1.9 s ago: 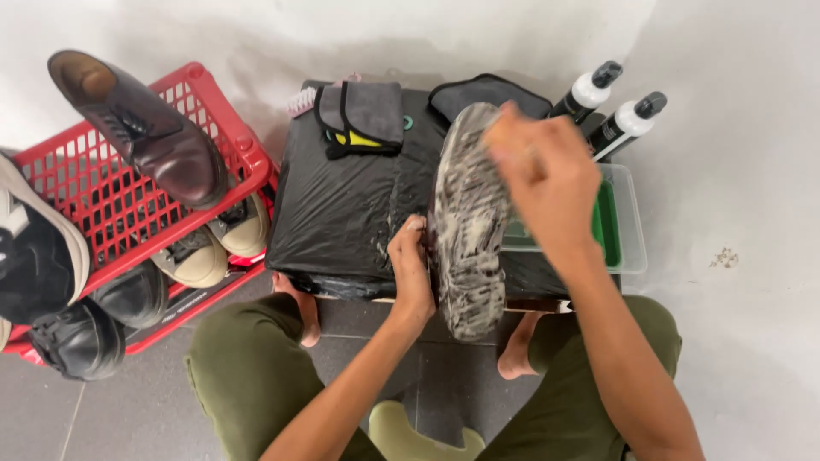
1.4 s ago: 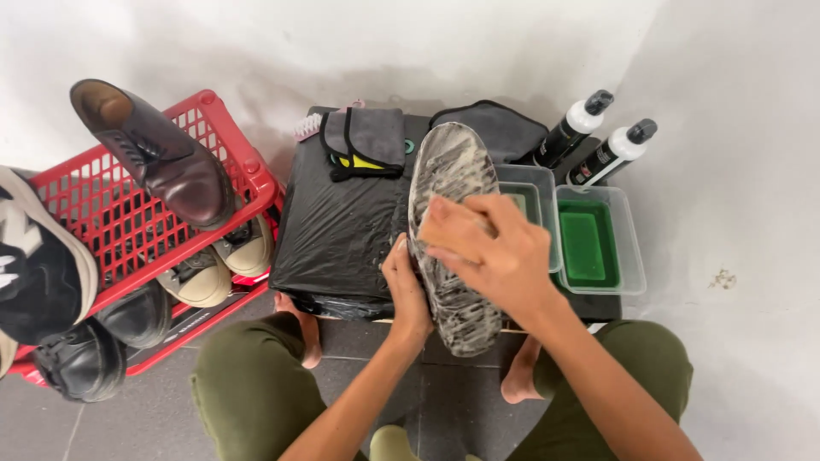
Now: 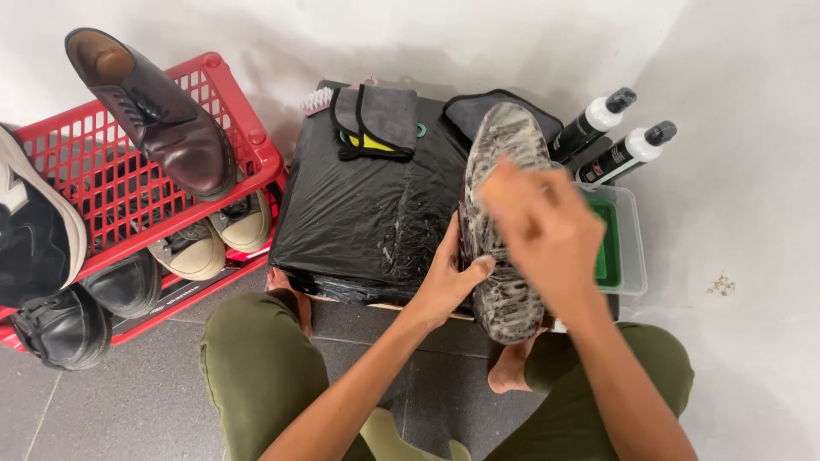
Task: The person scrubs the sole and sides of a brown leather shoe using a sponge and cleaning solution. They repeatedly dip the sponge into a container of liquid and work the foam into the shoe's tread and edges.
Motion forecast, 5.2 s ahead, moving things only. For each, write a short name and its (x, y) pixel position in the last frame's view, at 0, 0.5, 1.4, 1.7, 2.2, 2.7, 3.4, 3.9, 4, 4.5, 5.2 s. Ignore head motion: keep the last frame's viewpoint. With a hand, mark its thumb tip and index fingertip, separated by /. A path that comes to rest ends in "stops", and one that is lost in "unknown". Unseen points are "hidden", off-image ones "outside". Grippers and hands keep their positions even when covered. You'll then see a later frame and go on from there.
brown leather shoe with soapy sole: (505, 223) (495, 205) (519, 219) (504, 211) (485, 182) (478, 171) (414, 142) (393, 128) (396, 135) (407, 137) (407, 149)
wooden scrub brush: (505, 192) (534, 156) (574, 118) (518, 152) (528, 158) (502, 171) (500, 180) (460, 225) (496, 181) (513, 188) (510, 212)
left hand: (500, 255)/(468, 196) (504, 259)/(475, 193) (507, 276)/(506, 209) (503, 260)/(488, 194) (493, 240)/(470, 172) (488, 239)/(459, 160) (453, 195)/(375, 160) (421, 196)/(353, 165) (429, 199)/(355, 167) (413, 196)/(361, 165) (376, 184)/(398, 180)
right hand: (496, 192)/(504, 181) (521, 159)/(531, 152) (553, 141)/(553, 143) (528, 155)/(525, 158) (518, 164)/(522, 160) (504, 188)/(505, 174) (497, 199)/(501, 183) (450, 248)/(471, 243) (485, 199)/(497, 202) (526, 198)/(518, 163) (472, 259)/(516, 162)

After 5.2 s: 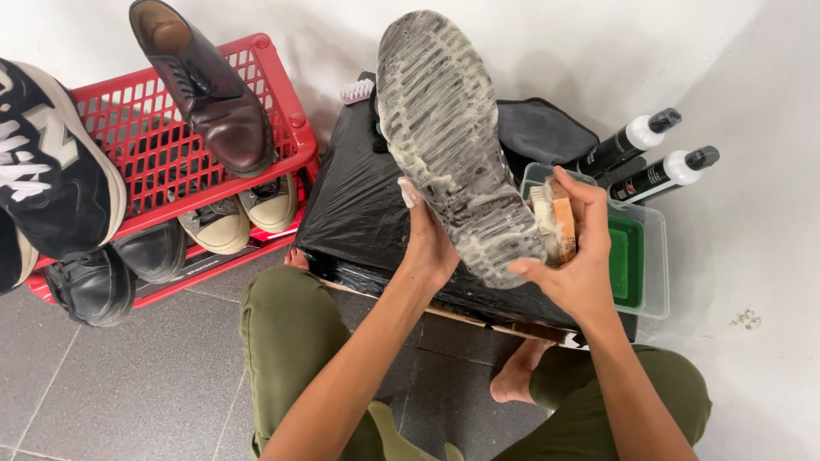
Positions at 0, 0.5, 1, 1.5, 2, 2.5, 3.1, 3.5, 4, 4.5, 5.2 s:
brown leather shoe with soapy sole: (452, 151) (459, 158) (464, 161) (457, 159) (484, 159) (499, 167) (486, 172) (460, 161) (434, 155) (453, 163) (413, 146)
wooden scrub brush: (553, 223) (555, 218) (549, 242) (585, 226) (557, 223) (558, 228) (541, 238) (560, 222) (513, 270) (561, 237) (539, 243)
left hand: (415, 182)/(433, 181) (417, 160)/(468, 171) (427, 155)/(479, 179) (414, 186)/(467, 191) (472, 240)/(434, 167) (494, 237)/(461, 156) (477, 244)/(437, 180) (440, 229)/(413, 189) (436, 189)/(412, 161) (416, 147)/(453, 160) (456, 191)/(439, 151)
right hand: (510, 264)/(563, 174) (515, 248)/(567, 183) (503, 273)/(556, 210) (595, 224)/(611, 185) (543, 225)/(553, 203) (531, 231)/(543, 209) (526, 245)/(534, 244) (551, 223)/(549, 203) (492, 280)/(497, 263) (540, 239)/(547, 216) (544, 215)/(518, 206)

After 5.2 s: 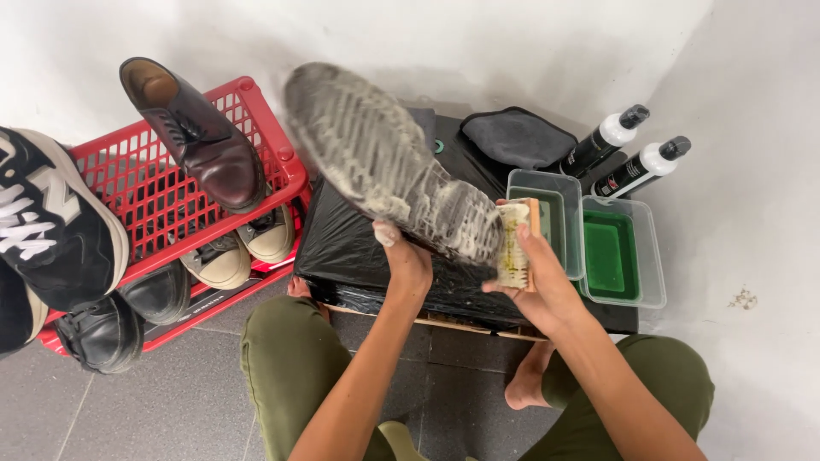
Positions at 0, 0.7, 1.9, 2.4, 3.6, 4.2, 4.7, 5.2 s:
brown leather shoe with soapy sole: (387, 166) (446, 195) (465, 230) (462, 230) (450, 227) (455, 218) (453, 216) (445, 218)
wooden scrub brush: (518, 245) (563, 226) (518, 139) (488, 247) (460, 234) (467, 219) (476, 203) (457, 213)
left hand: (430, 204)/(414, 168) (455, 264)/(432, 190) (483, 188)/(449, 183) (479, 188)/(443, 174) (461, 191)/(436, 167) (458, 174)/(423, 158) stops
right hand: (516, 218)/(495, 211) (570, 201)/(538, 198) (516, 138)/(514, 112) (485, 263)/(484, 245) (452, 250)/(463, 239) (465, 232)/(461, 214) (471, 216)/(473, 188) (450, 227)/(451, 214)

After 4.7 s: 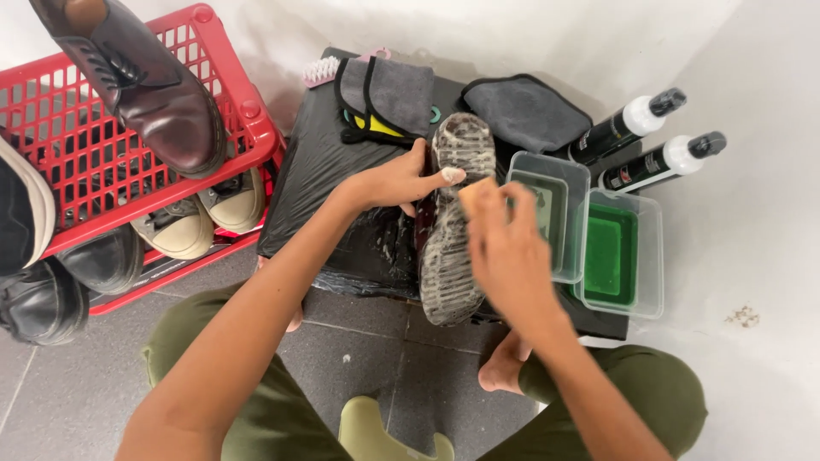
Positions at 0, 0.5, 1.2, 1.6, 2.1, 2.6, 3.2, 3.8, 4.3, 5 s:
brown leather shoe with soapy sole: (454, 220) (444, 223) (458, 223) (467, 223) (473, 222) (470, 215) (474, 214) (480, 212) (470, 216) (470, 217)
wooden scrub brush: (483, 207) (459, 217) (476, 220) (471, 217) (498, 209) (485, 229) (518, 247) (462, 261) (503, 268) (465, 294)
left hand: (472, 172)/(427, 140) (468, 174)/(425, 146) (500, 169)/(439, 147) (500, 179)/(445, 150) (506, 177)/(451, 147) (507, 171)/(448, 144) (502, 169)/(446, 145) (504, 169)/(450, 145) (490, 173)/(440, 148) (488, 180)/(437, 149)
right hand: (475, 223)/(481, 189) (449, 233)/(451, 219) (463, 240)/(465, 225) (460, 242)/(459, 221) (481, 231)/(486, 202) (470, 251)/(474, 224) (497, 263)/(509, 237) (451, 278)/(448, 248) (475, 283)/(495, 252) (450, 309)/(453, 285)

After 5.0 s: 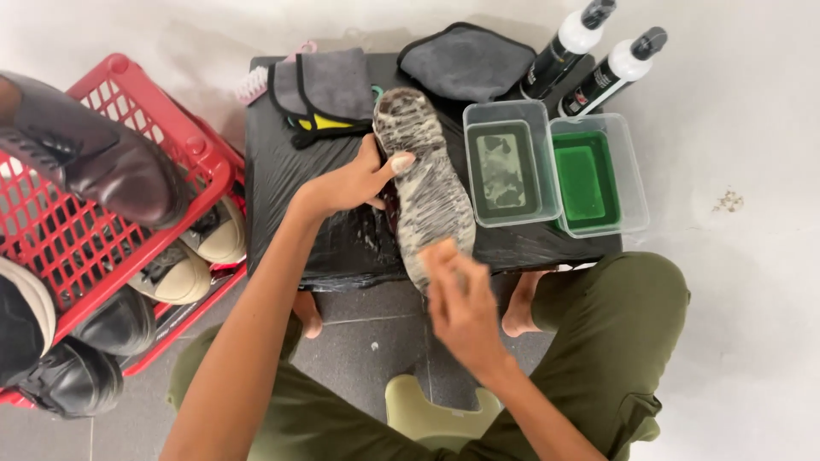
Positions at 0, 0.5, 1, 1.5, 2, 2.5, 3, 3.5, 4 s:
wooden scrub brush: (442, 264) (463, 241) (478, 237) (458, 164) (417, 94) (397, 123) (422, 103) (438, 128) (433, 144)
left hand: (425, 151)/(376, 131) (425, 155)/(379, 137) (413, 165)/(387, 131) (411, 175)/(388, 141) (407, 173)/(375, 129) (426, 156)/(381, 120) (416, 158)/(378, 126) (411, 160)/(376, 127) (395, 168)/(372, 95)
right hand: (432, 282)/(428, 259) (442, 259)/(445, 230) (464, 253)/(474, 220) (452, 181)/(458, 135) (416, 106)/(404, 63) (395, 149)/(375, 106) (420, 129)/(397, 87) (451, 153)/(415, 128) (462, 150)/(409, 157)

